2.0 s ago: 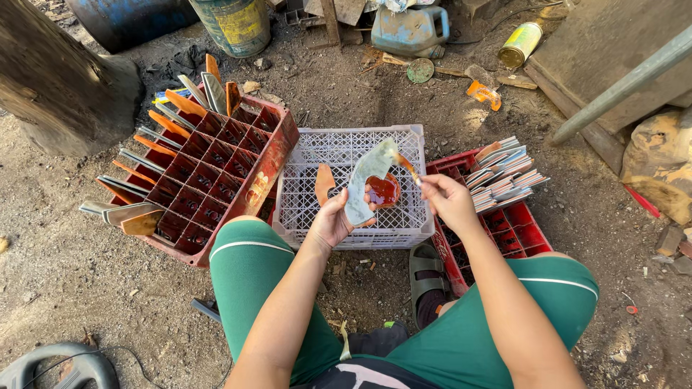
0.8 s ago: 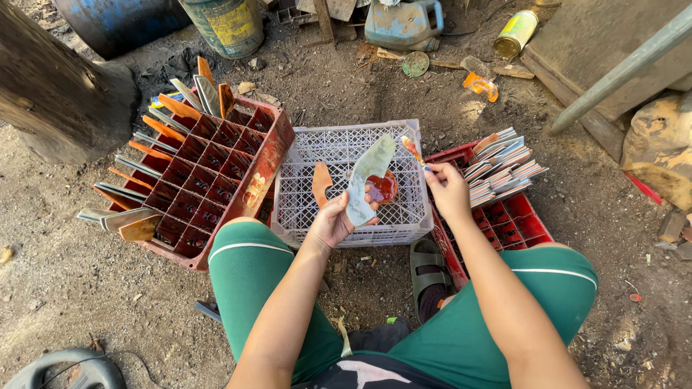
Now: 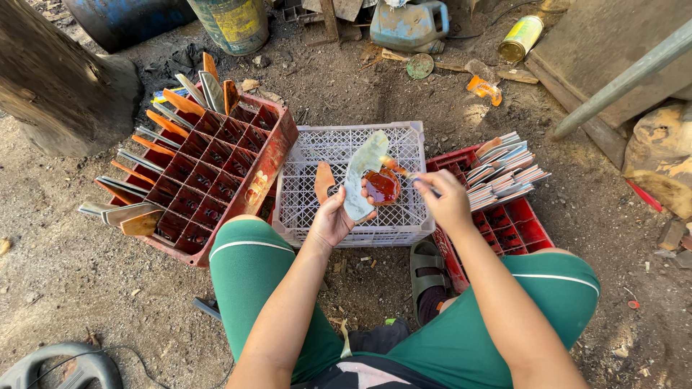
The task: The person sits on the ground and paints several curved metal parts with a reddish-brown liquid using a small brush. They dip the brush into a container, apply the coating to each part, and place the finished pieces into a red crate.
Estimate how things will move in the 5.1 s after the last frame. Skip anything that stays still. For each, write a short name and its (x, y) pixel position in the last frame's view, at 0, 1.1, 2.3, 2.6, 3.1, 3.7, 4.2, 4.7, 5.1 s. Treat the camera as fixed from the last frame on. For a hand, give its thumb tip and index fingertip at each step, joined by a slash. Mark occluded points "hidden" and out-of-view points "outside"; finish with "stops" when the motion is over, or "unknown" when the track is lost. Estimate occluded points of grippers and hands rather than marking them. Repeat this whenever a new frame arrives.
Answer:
pale curved metal blade: (358, 170) (382, 162) (375, 180) (369, 177) (371, 183) (363, 180) (367, 179) (372, 181) (379, 189)
small orange-stained brush: (408, 174) (438, 152) (420, 158) (386, 194) (402, 179) (398, 189) (385, 199) (401, 179) (399, 181)
left hand: (342, 184)/(365, 181) (382, 217)/(369, 185) (344, 204)/(350, 190) (342, 200)/(346, 191) (343, 201)/(349, 190) (336, 200)/(340, 192) (340, 198)/(344, 190) (345, 197)/(352, 187) (349, 202)/(356, 194)
right hand: (417, 184)/(419, 175) (415, 177)/(414, 178) (431, 174)/(424, 181) (399, 202)/(398, 201) (409, 190)/(412, 188) (404, 193)/(414, 193) (399, 200)/(406, 198) (408, 191)/(414, 190) (411, 188)/(418, 187)

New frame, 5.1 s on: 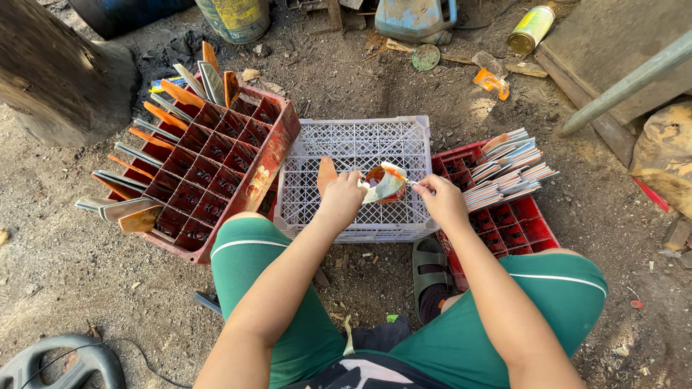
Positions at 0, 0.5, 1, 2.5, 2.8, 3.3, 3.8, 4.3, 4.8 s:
pale curved metal blade: (384, 187) (375, 175) (376, 173) (358, 174) (367, 180) (370, 183) (370, 177) (366, 176) (362, 174)
small orange-stained brush: (404, 179) (408, 179) (412, 182) (414, 158) (404, 168) (393, 177) (414, 169) (415, 162) (406, 170)
left hand: (354, 200)/(360, 192) (343, 197)/(350, 187) (341, 190)/(355, 174) (348, 177)/(370, 173) (358, 188)/(380, 182) (360, 188)/(382, 184) (358, 190)/(382, 182) (357, 188)/(377, 180) (354, 186)/(375, 179)
right hand: (417, 186)/(424, 185) (417, 188)/(422, 180) (421, 190)/(425, 186) (422, 174)/(419, 168) (410, 179)/(410, 172) (408, 183)/(408, 177) (419, 184)/(420, 183) stops

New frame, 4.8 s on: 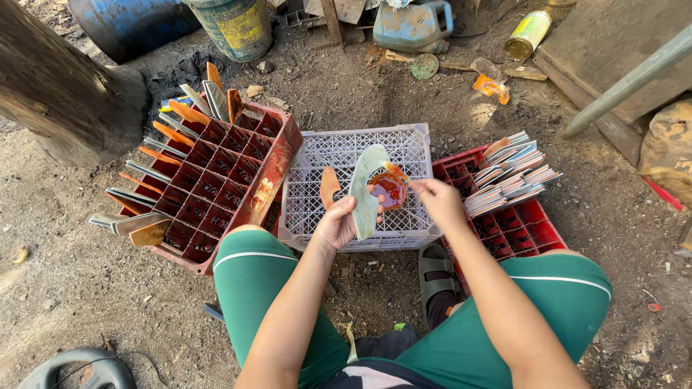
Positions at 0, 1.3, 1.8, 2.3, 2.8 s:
small orange-stained brush: (404, 178) (399, 181) (415, 169) (409, 172) (394, 185)

